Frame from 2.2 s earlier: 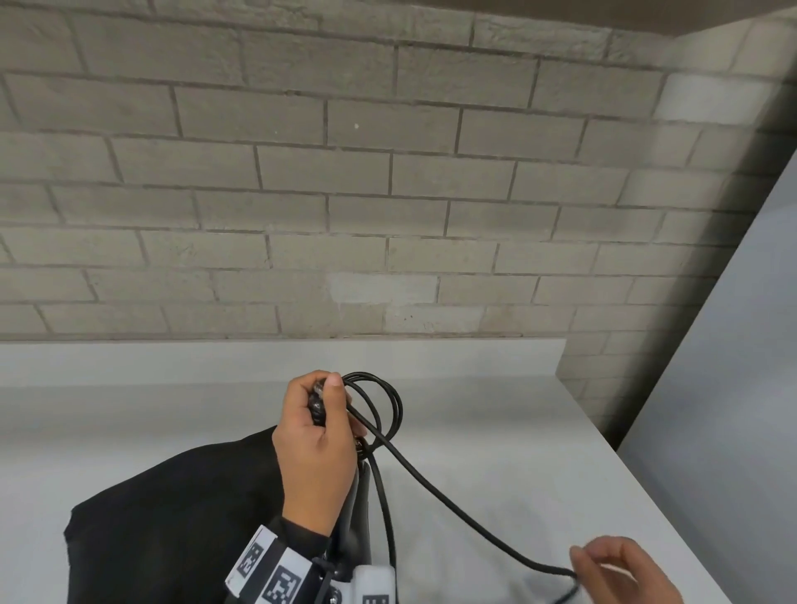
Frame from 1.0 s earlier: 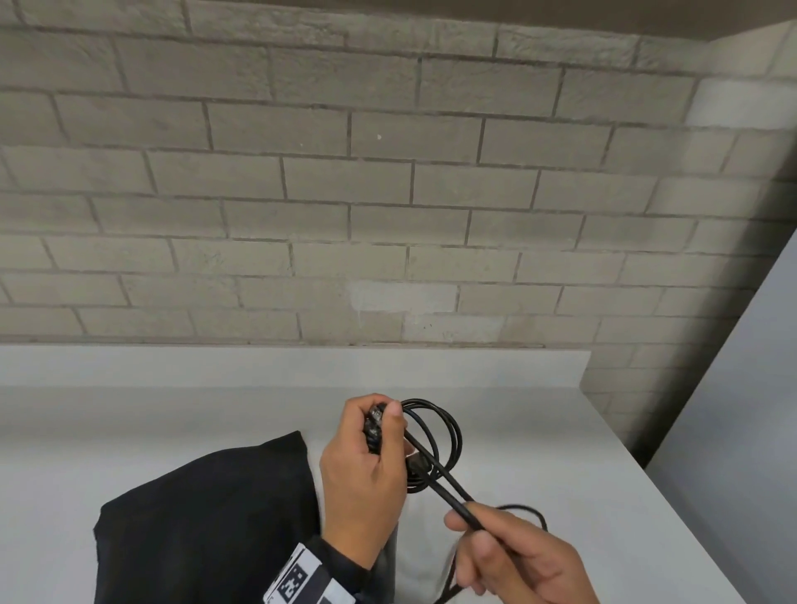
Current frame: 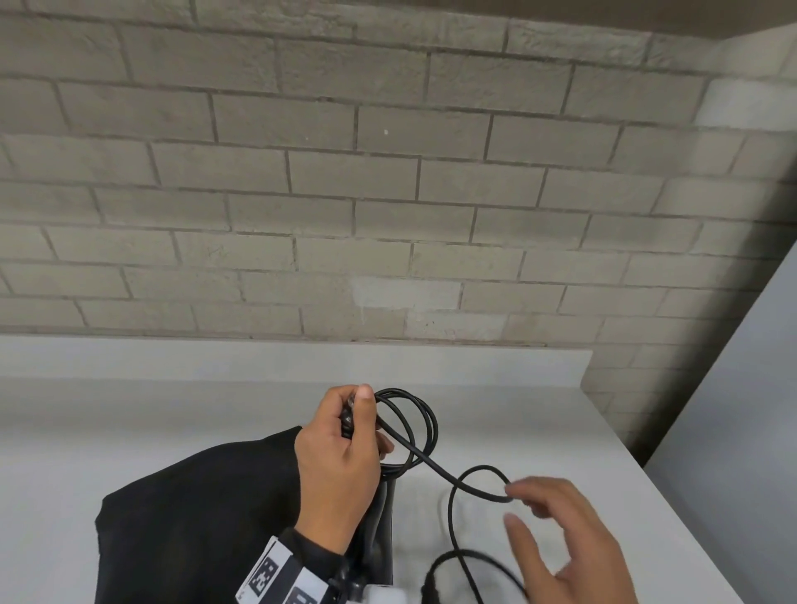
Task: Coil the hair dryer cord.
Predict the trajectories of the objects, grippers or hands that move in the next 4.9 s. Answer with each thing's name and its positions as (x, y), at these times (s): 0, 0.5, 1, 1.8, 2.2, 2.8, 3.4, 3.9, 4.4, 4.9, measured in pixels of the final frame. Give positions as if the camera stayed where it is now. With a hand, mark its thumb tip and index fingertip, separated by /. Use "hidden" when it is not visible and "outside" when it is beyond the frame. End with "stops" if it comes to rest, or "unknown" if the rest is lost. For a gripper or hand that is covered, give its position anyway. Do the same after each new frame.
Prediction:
black hair dryer with cord: (394, 468) (398, 483) (421, 514) (414, 501) (412, 491) (416, 490) (424, 485) (432, 491) (426, 483) (416, 484)
left hand: (363, 387)/(376, 403) (380, 407)/(393, 404) (424, 443)/(414, 432) (408, 441)/(399, 402) (408, 412)/(411, 400) (407, 405)/(417, 412) (417, 418)/(419, 422) (428, 415)/(425, 402) (415, 401)/(418, 407) (407, 417)/(406, 402)
right hand: (505, 522)/(500, 499) (436, 426)/(429, 422) (419, 372)/(412, 388) (418, 474)/(414, 452) (421, 454)/(405, 442) (418, 468)/(410, 447) (425, 463)/(419, 458) (441, 450)/(444, 481) (448, 500)/(458, 493) (476, 462)/(457, 468)

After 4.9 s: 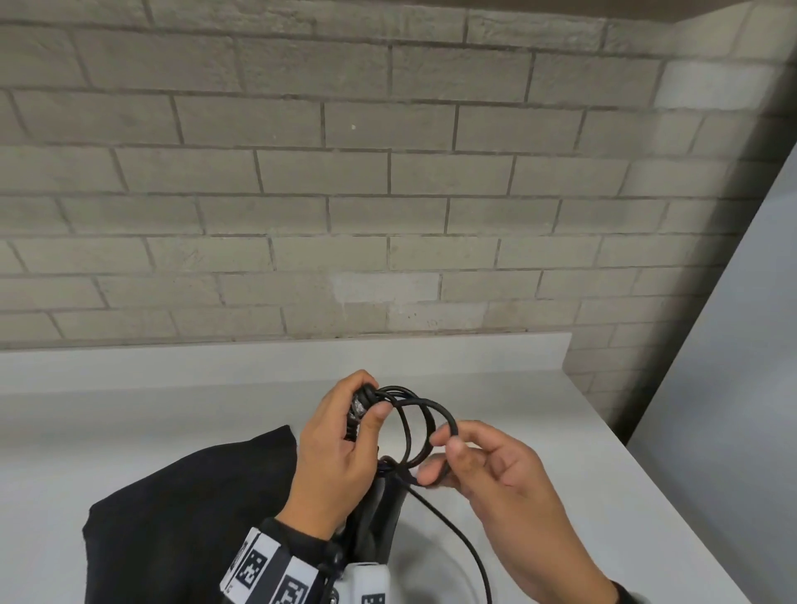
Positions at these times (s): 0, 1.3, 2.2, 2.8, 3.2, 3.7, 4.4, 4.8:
black hair dryer with cord: (391, 468) (374, 451) (376, 448) (376, 458) (385, 462) (391, 468) (409, 488) (393, 477)
left hand: (382, 405)/(381, 391) (366, 387)/(366, 385) (369, 387)/(368, 386) (368, 391)/(367, 384) (383, 398)/(382, 398) (387, 407)/(387, 398) (403, 431)/(408, 409) (379, 419)/(382, 403)
right hand: (445, 442)/(429, 449) (596, 532)/(601, 552) (453, 492)/(427, 487) (489, 541)/(473, 562) (461, 539)/(465, 552) (431, 431)/(423, 423) (398, 390)/(394, 391) (398, 411)/(387, 425)

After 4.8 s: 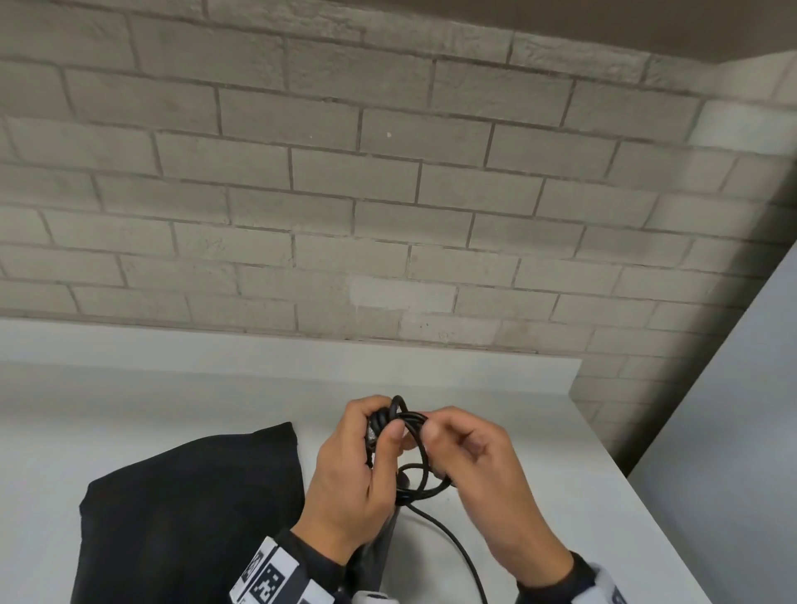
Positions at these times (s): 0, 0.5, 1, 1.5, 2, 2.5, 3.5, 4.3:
black hair dryer with cord: (406, 488) (402, 491) (402, 472) (403, 481) (407, 472) (399, 459) (378, 456) (399, 466)
left hand: (396, 428)/(399, 412) (384, 412)/(400, 412) (392, 409)/(398, 411) (391, 412)/(390, 406) (396, 404)/(394, 399) (388, 399)/(387, 395) (367, 392)/(365, 392) (393, 403)/(391, 396)
right hand: (417, 422)/(402, 434) (396, 470)/(405, 469) (408, 445)/(406, 439) (412, 422)/(412, 466) (416, 449)/(414, 469) (428, 480)/(423, 489) (549, 562)/outside (456, 507)/(466, 500)

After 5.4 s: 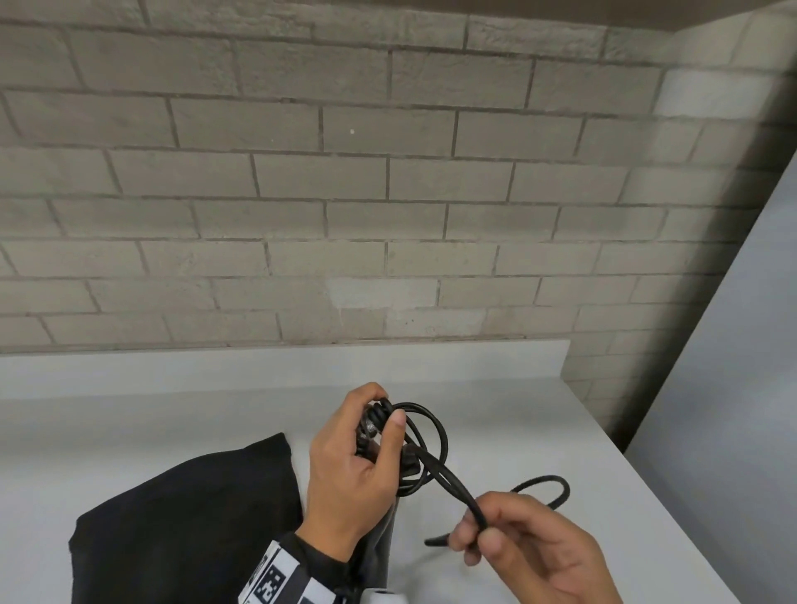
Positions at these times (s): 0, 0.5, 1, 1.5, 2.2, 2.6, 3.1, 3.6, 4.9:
black hair dryer with cord: (410, 471) (356, 464) (371, 475) (386, 496) (405, 525) (395, 498) (389, 494) (388, 486) (399, 484)
left hand: (402, 418)/(400, 408) (341, 402)/(332, 394) (363, 415)/(357, 403) (374, 421)/(377, 410) (411, 463)/(397, 445) (380, 439)/(378, 426) (382, 430)/(374, 397) (388, 418)/(385, 413) (388, 414)/(388, 401)
right hand: (484, 557)/(463, 536) (546, 541)/(534, 541) (454, 516)/(472, 473) (428, 414)/(423, 411) (411, 409)/(407, 422) (418, 448)/(381, 452) (393, 484)/(397, 463) (391, 473)/(385, 462) (416, 488)/(417, 477)

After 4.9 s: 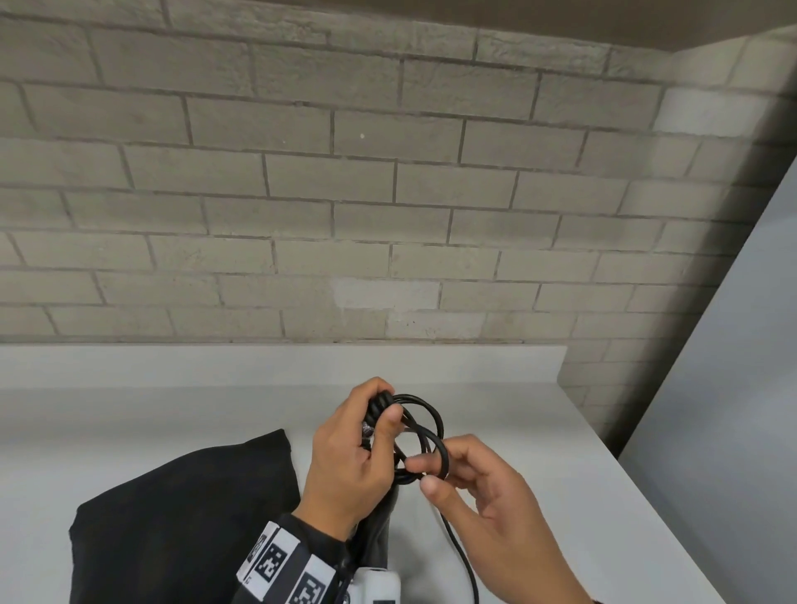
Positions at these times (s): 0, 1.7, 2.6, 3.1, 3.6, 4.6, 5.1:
black hair dryer with cord: (403, 476) (373, 452) (399, 466) (418, 475) (384, 469) (406, 492) (411, 510)
left hand: (394, 408)/(394, 396) (352, 391)/(352, 385) (380, 404)/(373, 395) (407, 412)/(399, 405) (371, 404)/(366, 399) (402, 420)/(405, 409) (421, 449)/(407, 422)
right hand: (420, 480)/(422, 469) (559, 578)/(569, 572) (390, 521)/(375, 505) (445, 540)/(414, 524) (490, 581)/outside (433, 396)/(426, 389) (417, 396)/(420, 396)

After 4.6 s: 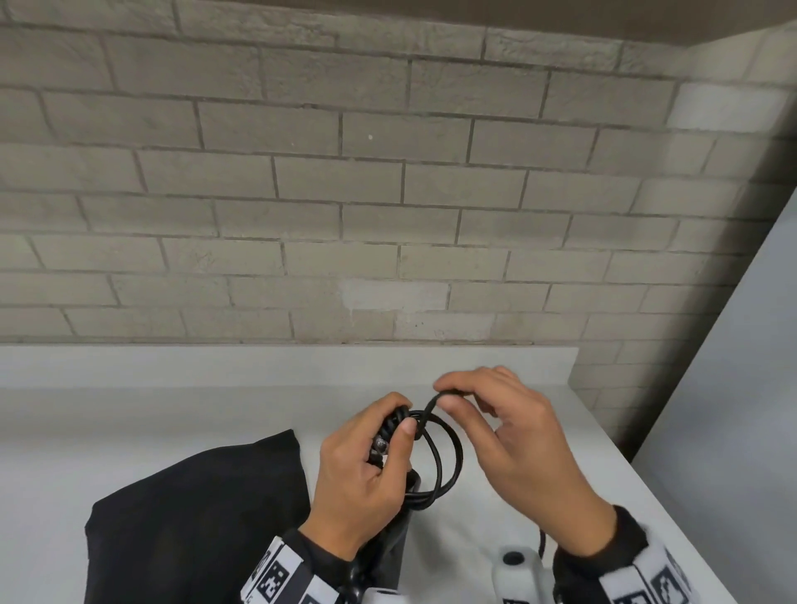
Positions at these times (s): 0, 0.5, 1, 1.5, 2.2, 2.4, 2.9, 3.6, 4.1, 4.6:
black hair dryer with cord: (415, 494) (419, 513) (406, 491) (410, 471) (416, 479) (419, 477) (395, 463) (377, 453) (395, 452) (392, 460)
left hand: (410, 422)/(413, 411) (429, 451)/(415, 424) (403, 423)/(396, 408) (403, 410)/(404, 398) (404, 408)/(404, 396) (414, 409)/(410, 387) (384, 394)/(387, 381) (360, 385)/(362, 376) (384, 392)/(380, 380) (378, 394)/(368, 381)
right hand: (442, 398)/(434, 391) (425, 398)/(429, 398) (404, 483)/(406, 452) (417, 453)/(439, 422) (429, 441)/(430, 470) (446, 425)/(458, 465) (494, 469)/(517, 504) (607, 591)/outside (504, 512)/(523, 511) (454, 519)/(431, 532)

